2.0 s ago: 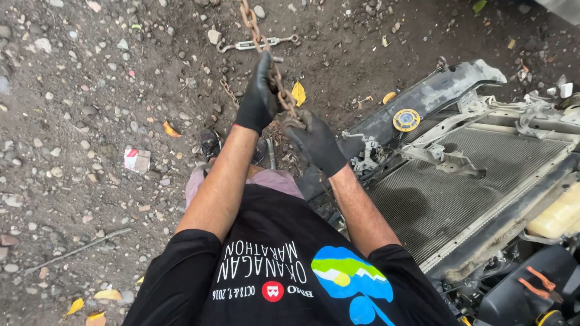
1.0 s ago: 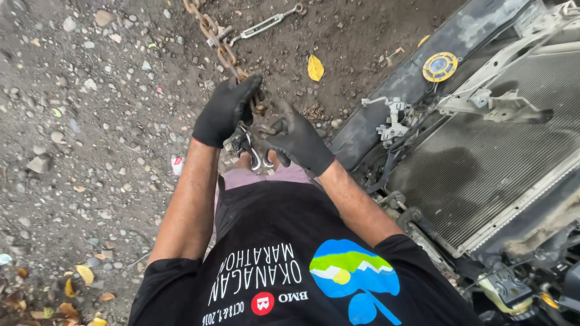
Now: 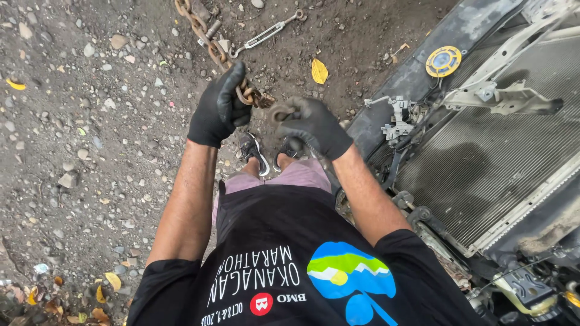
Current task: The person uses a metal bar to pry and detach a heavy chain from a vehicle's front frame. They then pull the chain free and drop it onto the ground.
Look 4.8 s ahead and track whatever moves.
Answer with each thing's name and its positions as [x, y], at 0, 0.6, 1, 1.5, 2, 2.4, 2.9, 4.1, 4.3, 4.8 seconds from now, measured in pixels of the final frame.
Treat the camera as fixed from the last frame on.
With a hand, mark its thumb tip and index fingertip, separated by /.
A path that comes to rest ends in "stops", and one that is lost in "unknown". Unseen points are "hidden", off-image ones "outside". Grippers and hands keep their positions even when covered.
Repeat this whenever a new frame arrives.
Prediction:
heavy rusty chain: [227, 65] [236, 67] [243, 56] [236, 55] [242, 54] [242, 50] [242, 48] [264, 55] [270, 49] [275, 46]
metal bar with hooked end: [284, 113] [270, 124] [260, 127] [265, 133] [278, 119] [271, 124] [278, 122] [294, 118] [298, 112] [296, 108]
left hand: [236, 64]/[246, 86] [261, 86]/[264, 96] [273, 86]/[271, 92] [264, 84]/[267, 86] [275, 80]/[269, 98] [272, 75]/[267, 92] [274, 73]/[269, 85] [281, 66]/[286, 69] [287, 54]/[292, 69] [297, 56]/[297, 75]
right hand: [279, 130]/[277, 117] [264, 133]/[260, 98] [255, 137]/[253, 114] [258, 142]/[253, 124] [268, 136]/[270, 116] [258, 135]/[266, 90] [263, 135]/[278, 89] [274, 119]/[283, 114] [293, 113]/[296, 106] [291, 116]/[321, 78]

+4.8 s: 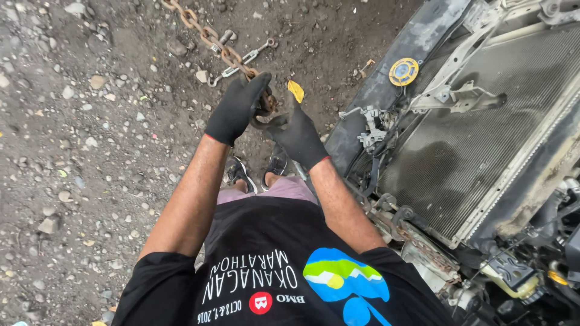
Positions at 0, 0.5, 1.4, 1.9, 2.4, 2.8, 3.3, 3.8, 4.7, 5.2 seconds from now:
heavy rusty chain: [245, 69] [241, 71] [236, 64] [227, 71] [230, 88] [237, 98] [241, 103] [212, 114] [208, 109] [220, 92]
metal bar with hooked end: [272, 123] [266, 129] [270, 120] [270, 123] [264, 138] [266, 142] [278, 159] [254, 170] [254, 165] [260, 149]
left hand: [266, 75]/[268, 92] [267, 85]/[268, 99] [268, 78]/[263, 94] [257, 94]/[258, 81] [270, 125]/[252, 90] [259, 119]/[266, 120] [248, 107]/[264, 115] [228, 109]/[234, 118] [219, 106]/[235, 117] [239, 88]/[247, 109]
right hand: [268, 131]/[291, 94] [253, 135]/[253, 126] [264, 125]/[267, 98] [261, 127]/[262, 107] [259, 136]/[262, 129] [259, 143]/[263, 138] [281, 163]/[281, 155] [253, 176]/[252, 163] [258, 170]/[264, 165] [261, 158]/[266, 153]

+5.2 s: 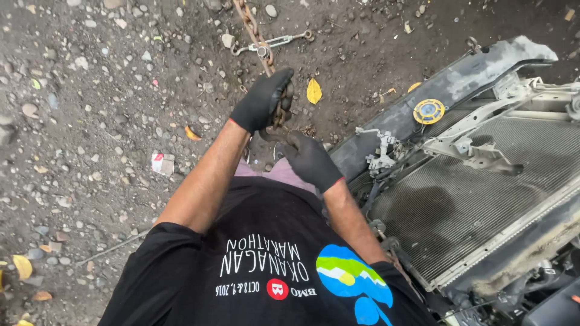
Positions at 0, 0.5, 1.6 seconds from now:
heavy rusty chain: [268, 65] [291, 52] [260, 78]
metal bar with hooked end: [285, 139] [295, 128] [310, 150]
left hand: [288, 69]/[287, 93] [310, 55]/[308, 79] [275, 79]/[284, 88]
right hand: [283, 148]/[289, 144] [294, 136]/[296, 123] [281, 138]/[276, 119]

